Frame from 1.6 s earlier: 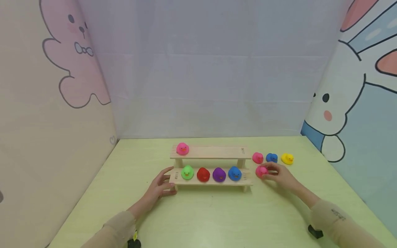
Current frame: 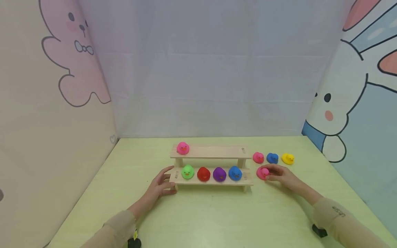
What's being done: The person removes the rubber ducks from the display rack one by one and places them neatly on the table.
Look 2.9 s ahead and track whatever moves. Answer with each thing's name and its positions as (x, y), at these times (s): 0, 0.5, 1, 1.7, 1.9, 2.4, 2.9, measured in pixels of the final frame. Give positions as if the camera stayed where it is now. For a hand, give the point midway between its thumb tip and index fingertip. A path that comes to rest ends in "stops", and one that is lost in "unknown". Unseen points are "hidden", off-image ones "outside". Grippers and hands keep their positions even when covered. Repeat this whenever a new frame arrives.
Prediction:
right hand: (262, 172) (263, 172) (262, 171) (264, 155) (261, 146) (243, 135) (221, 132)

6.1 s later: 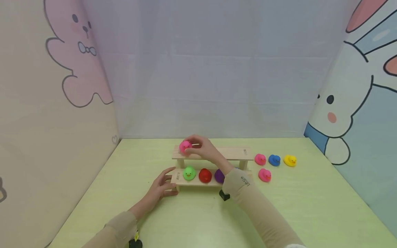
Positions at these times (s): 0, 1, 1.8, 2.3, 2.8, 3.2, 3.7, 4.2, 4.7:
pink rubber duck: (185, 147) (193, 143) (211, 143) (222, 150) (238, 157) (259, 160) (278, 167) (281, 177) (281, 176)
right hand: (183, 147) (190, 143) (209, 143) (220, 149) (238, 158) (258, 160) (276, 167) (281, 175) (282, 175)

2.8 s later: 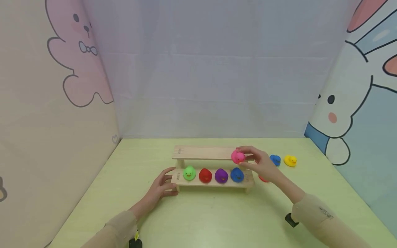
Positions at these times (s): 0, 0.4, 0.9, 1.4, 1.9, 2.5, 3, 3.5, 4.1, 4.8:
pink rubber duck: (238, 156) (259, 159) (278, 167) (282, 177) stops
right hand: (238, 157) (258, 159) (277, 167) (281, 175) (282, 175) (282, 175) (282, 175) (282, 171) (279, 144) (255, 146)

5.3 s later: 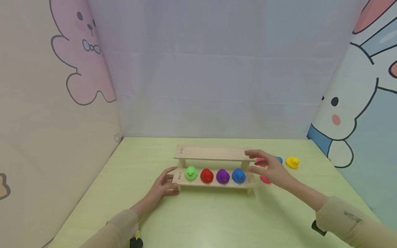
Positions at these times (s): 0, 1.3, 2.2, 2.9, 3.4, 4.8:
blue rubber duck: (239, 176) (238, 176) (244, 177) (269, 168) (291, 166) (300, 176)
right hand: (246, 160) (236, 176) (243, 176) (268, 170) (290, 166) (299, 176)

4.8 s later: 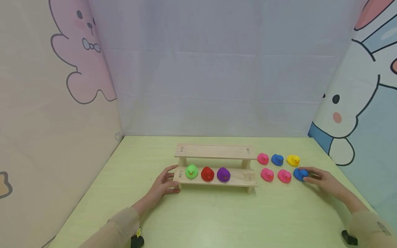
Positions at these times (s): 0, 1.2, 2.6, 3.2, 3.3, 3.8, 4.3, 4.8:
right hand: (300, 174) (302, 174) (300, 158) (269, 140) (263, 141) (238, 155) (227, 166) (222, 172)

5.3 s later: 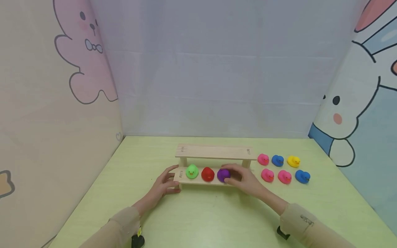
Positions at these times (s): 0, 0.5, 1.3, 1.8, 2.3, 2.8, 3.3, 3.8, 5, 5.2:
purple rubber duck: (224, 175) (224, 177) (245, 173) (261, 181) (270, 193) (273, 198) stops
right hand: (222, 174) (222, 177) (244, 173) (260, 181) (268, 193) (272, 196) (273, 197) (274, 197) (255, 173) (242, 170)

